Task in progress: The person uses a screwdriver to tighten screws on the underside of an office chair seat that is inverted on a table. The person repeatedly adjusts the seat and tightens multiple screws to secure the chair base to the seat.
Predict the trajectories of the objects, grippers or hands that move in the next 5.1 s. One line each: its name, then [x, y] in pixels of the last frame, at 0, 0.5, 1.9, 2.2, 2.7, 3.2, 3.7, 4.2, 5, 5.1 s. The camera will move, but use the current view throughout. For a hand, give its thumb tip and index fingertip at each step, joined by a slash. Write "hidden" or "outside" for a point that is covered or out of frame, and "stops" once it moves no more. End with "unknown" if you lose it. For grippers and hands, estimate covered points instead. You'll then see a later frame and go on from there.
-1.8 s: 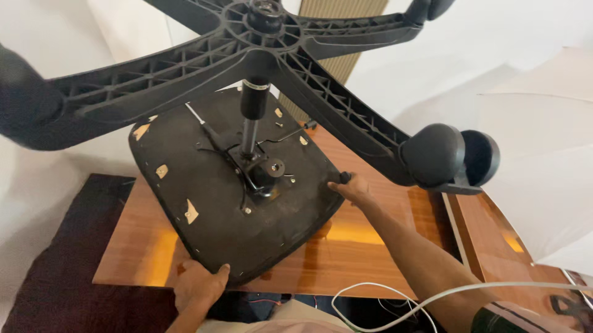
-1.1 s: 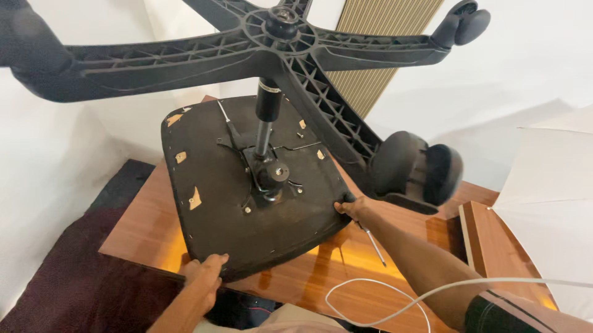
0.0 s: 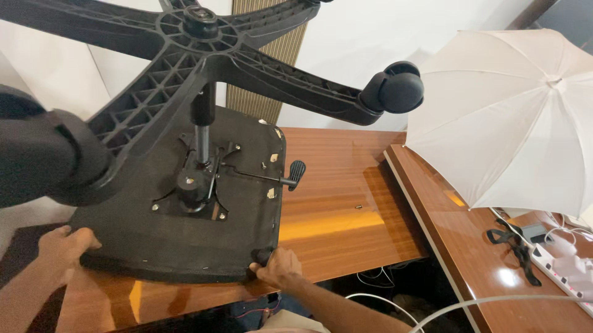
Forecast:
black wheeled office chair: [202, 165] [189, 172] stops
black-handled screwdriver: [264, 255] [290, 261] [220, 203] [220, 202] [217, 212] [227, 208] [227, 209] [210, 208] [216, 209] [216, 210]
left hand: [95, 241]/[77, 234] [170, 241]/[158, 228] [215, 287]/[211, 235] [213, 289]/[210, 237] stops
right hand: [251, 268]/[275, 269] [256, 254]/[260, 251] [219, 210]/[221, 190] [210, 202]/[229, 181] [224, 214]/[218, 202] [227, 215]/[224, 204] [228, 214]/[225, 206] [212, 211]/[217, 204] [227, 207]/[216, 199] [226, 210]/[217, 200]

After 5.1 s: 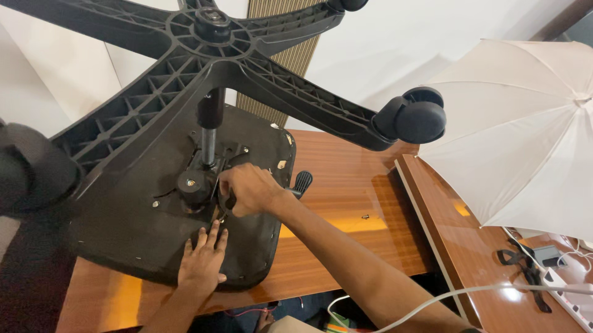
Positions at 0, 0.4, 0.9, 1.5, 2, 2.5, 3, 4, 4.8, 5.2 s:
black-handled screwdriver: [230, 202] [228, 202] [230, 201] [229, 201] [231, 202] [230, 203] [231, 202] [231, 201] [219, 193] [226, 197]
left hand: [221, 281]/[225, 230] [219, 282]/[223, 231] [220, 281]/[224, 230] [220, 280]/[223, 229] [220, 281]/[225, 230] [221, 281]/[223, 230] [220, 280]/[224, 229] [122, 118]/[90, 89] [235, 262]/[228, 226] [226, 270]/[227, 228]
right hand: [240, 202]/[232, 192] [237, 202]/[232, 189] [236, 200]/[233, 188] [237, 199]/[230, 192] [232, 193]/[238, 190] [232, 196]/[235, 193] [229, 189]/[236, 185] [237, 200]/[235, 190] [216, 201]/[227, 184] [231, 199]/[225, 184]

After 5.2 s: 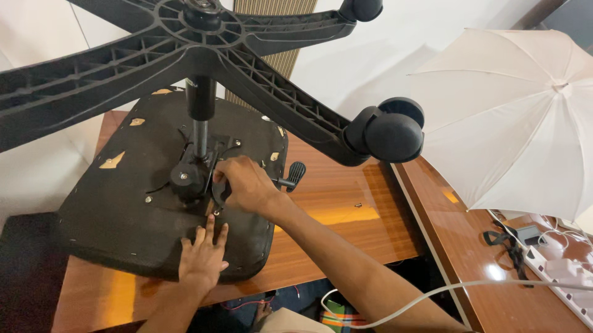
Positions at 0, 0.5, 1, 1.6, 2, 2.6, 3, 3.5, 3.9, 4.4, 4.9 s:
left hand: [226, 267]/[225, 225] [227, 272]/[228, 227] [214, 272]/[229, 231] [203, 270]/[227, 239] [203, 273]/[224, 238] [208, 274]/[221, 239] [218, 268]/[221, 240] [213, 263]/[216, 250] [209, 262]/[214, 249] stops
right hand: [230, 195]/[224, 181] [231, 193]/[235, 184] [227, 187]/[238, 183] [213, 176]/[230, 174] [226, 184]/[229, 169] [222, 201]/[223, 184] [238, 193]/[237, 176] [224, 173]/[238, 175] [233, 181]/[242, 168] [231, 186]/[234, 174] [233, 194]/[226, 183]

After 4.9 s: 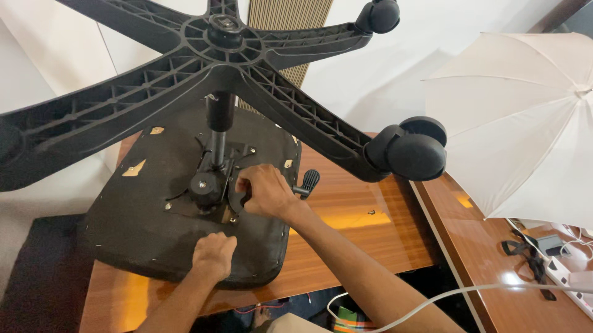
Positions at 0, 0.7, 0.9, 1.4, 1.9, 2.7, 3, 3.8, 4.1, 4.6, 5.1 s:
right hand: [249, 197]/[242, 186] [251, 184]/[251, 170] [250, 170]/[248, 172] [255, 194]/[251, 183] [250, 198]/[249, 190] [239, 185]/[258, 187] [248, 198]/[246, 187] [243, 189]/[246, 173] [248, 192]/[249, 178] [235, 184]/[252, 185] [246, 201]/[247, 183]

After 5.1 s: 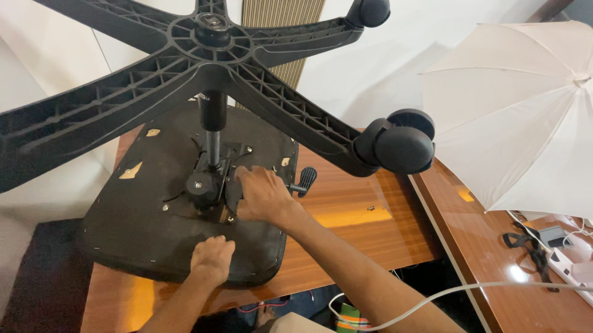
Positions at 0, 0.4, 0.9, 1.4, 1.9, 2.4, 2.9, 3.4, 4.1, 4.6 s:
right hand: [245, 201]/[245, 183] [250, 201]/[243, 184] [239, 192]/[251, 183] [240, 194]/[253, 185] [248, 196]/[240, 185] [246, 197]/[239, 192] [246, 197]/[241, 184] [236, 184]/[253, 181] [228, 178]/[252, 180] [243, 191]/[248, 184]

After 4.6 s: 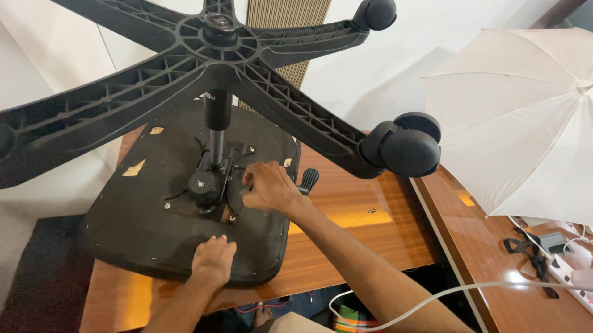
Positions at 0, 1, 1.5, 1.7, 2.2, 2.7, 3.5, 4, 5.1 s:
left hand: [221, 266]/[226, 257] [222, 271]/[227, 259] [222, 272]/[227, 258] [223, 270]/[227, 258] [230, 254]/[229, 245] [234, 274]/[236, 229] [230, 279]/[234, 230] stops
right hand: [247, 191]/[252, 184] [241, 191]/[254, 182] [240, 190]/[258, 185] [247, 199]/[238, 175] [244, 192]/[245, 168] [241, 189]/[248, 155] [233, 200]/[248, 163] [232, 199]/[242, 162] [230, 201]/[239, 163]

